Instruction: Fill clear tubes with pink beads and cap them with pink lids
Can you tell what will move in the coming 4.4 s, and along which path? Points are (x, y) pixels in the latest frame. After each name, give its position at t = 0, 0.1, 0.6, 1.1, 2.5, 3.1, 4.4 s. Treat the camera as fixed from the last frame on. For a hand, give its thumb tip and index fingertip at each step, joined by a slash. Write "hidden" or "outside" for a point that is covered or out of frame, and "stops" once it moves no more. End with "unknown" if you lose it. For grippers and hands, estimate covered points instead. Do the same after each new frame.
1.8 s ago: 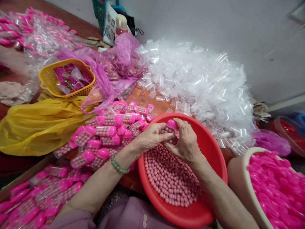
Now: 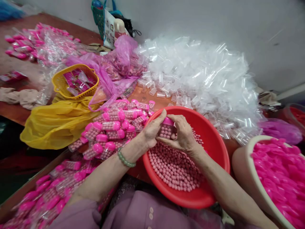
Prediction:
bead-filled clear tube with pink lid: (166, 128) (166, 129) (166, 125) (88, 122) hidden hidden hidden
left hand: (167, 109)/(176, 124) (168, 113)/(173, 123) (163, 107)/(174, 120) (94, 118)/(106, 121) (176, 138)/(177, 123) (182, 135)/(182, 130) (182, 133)/(177, 130)
right hand: (158, 136)/(166, 117) (158, 136)/(164, 117) (169, 136)/(171, 110) (177, 126)/(173, 121) (174, 135)/(172, 127) (179, 135)/(175, 120) (190, 120)/(188, 120)

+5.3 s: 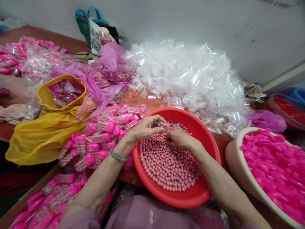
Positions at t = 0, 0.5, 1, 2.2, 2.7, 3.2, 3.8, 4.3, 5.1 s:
clear tube of pink beads: (164, 126) (163, 126) (161, 124) (159, 123) (162, 124) (156, 120) (155, 120) (155, 118) (152, 117)
pink plastic lid: hidden hidden hidden (192, 146) hidden hidden (167, 125) (166, 124) (162, 120)
left hand: (169, 132)/(167, 127) (167, 130)/(168, 126) (168, 128)/(167, 125) (166, 131)/(167, 121) (167, 125)/(167, 125) (166, 130)/(163, 120) (166, 124)/(164, 121) (166, 123)/(163, 121) (163, 119)/(160, 118)
right hand: (169, 143)/(169, 144) (167, 142)/(169, 144) (184, 124)/(184, 126) (194, 148)/(192, 148) unknown

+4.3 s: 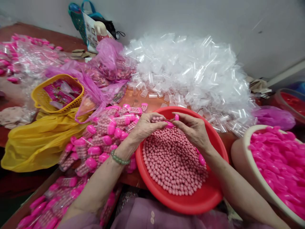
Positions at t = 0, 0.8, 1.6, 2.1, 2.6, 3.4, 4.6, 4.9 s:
clear tube of pink beads: (158, 119) (155, 117) (159, 122) (159, 123) (158, 125) (160, 124) (164, 126) (159, 128)
pink plastic lid: (171, 125) (166, 121) (163, 115) (161, 116) (160, 120) (162, 118) (159, 119) (158, 119)
left hand: (171, 124)/(167, 122) (167, 120)/(164, 118) (172, 128)/(169, 127) (170, 128)/(161, 129) (171, 129)/(165, 126) (170, 130)/(166, 127) (167, 130)/(162, 129) (167, 128)/(164, 129)
right hand: (172, 122)/(171, 116) (165, 126)/(162, 120) (163, 117)/(162, 111) (162, 118)/(160, 113) (162, 121)/(160, 115) (163, 118)/(161, 114) (155, 131)/(157, 114) (151, 132)/(156, 112)

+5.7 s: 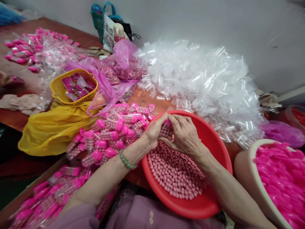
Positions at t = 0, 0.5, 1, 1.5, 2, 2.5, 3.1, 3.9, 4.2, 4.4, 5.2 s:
clear tube of pink beads: (166, 132) (155, 137) hidden hidden hidden hidden hidden hidden hidden hidden hidden
pink plastic lid: (167, 122) (155, 128) hidden hidden hidden hidden hidden hidden hidden hidden hidden
clear tube of pink beads: hidden hidden (184, 132) (175, 135) (168, 147) (168, 152) (172, 147) (171, 142) (170, 142) (171, 140) (171, 138)
left hand: (167, 113)/(175, 123) (151, 122)/(155, 128) (119, 119)/(113, 122) (166, 139)/(171, 140) (166, 140)/(170, 142) (159, 160)/(163, 155) (171, 147)/(173, 146) (176, 148)/(172, 148) (176, 147)/(172, 147) (174, 146)/(168, 147) (178, 144)/(176, 140)
right hand: (160, 135)/(166, 114) (154, 149)/(157, 122) (182, 133)/(186, 129) (174, 135)/(175, 132) (169, 153)/(170, 154) (165, 154)/(172, 151) (168, 146)/(168, 146) (178, 141)/(175, 139) (177, 139)/(175, 138) (177, 141)/(177, 140) (203, 156)/(199, 152)

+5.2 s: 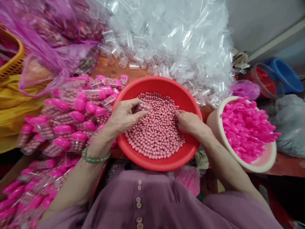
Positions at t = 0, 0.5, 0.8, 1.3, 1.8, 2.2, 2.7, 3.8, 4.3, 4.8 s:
clear tube of pink beads: (144, 107) (138, 106) (135, 103) (136, 103) (135, 102) (136, 102) (130, 102) (132, 107) (132, 108) (79, 135)
pink plastic lid: (179, 114) (159, 100) (155, 94) (149, 104) (152, 103) (141, 87) (135, 94) (129, 95) (131, 97) (78, 123)
left hand: (151, 112)/(150, 108) (149, 109)/(143, 108) (147, 104)/(141, 103) (145, 106)/(140, 103) (147, 105)/(140, 103) (148, 109)/(144, 105) (147, 105)/(142, 106) (135, 97)/(138, 109) unknown
right hand: (180, 121)/(177, 119) (158, 101)/(162, 92) (157, 94)/(163, 88) (149, 107)/(140, 99) (149, 105)/(153, 101) (141, 89)/(144, 83) (136, 95)/(138, 91) (131, 114)/(124, 86) (129, 113)/(123, 84) (99, 144)/(64, 116)

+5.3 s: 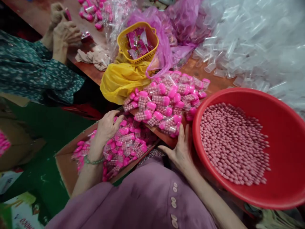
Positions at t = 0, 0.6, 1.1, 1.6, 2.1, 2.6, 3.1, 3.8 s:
bunch of capped bead tubes: (157, 118) (150, 113) (142, 119) (115, 143) hidden hidden hidden hidden
bead-filled clear tube with pink lid: hidden hidden hidden hidden (132, 103) (128, 107) (109, 126) (136, 133)
bead-filled clear tube with pink lid: hidden hidden hidden (168, 130) (163, 126) (162, 123) (126, 136) hidden
left hand: (123, 115)/(121, 112) (144, 104)/(132, 98) (137, 113)/(134, 111) (113, 136)/(115, 135) (139, 104)/(132, 101) (137, 105)/(134, 104) (118, 128)/(118, 124) (140, 132)/(142, 130)
right hand: (158, 144)/(181, 122) (156, 133)/(165, 114) (150, 134)/(151, 120) (129, 153)/(120, 146) (155, 133)/(159, 121) (155, 126)/(160, 116) (130, 140)/(127, 130) (134, 150)/(133, 121)

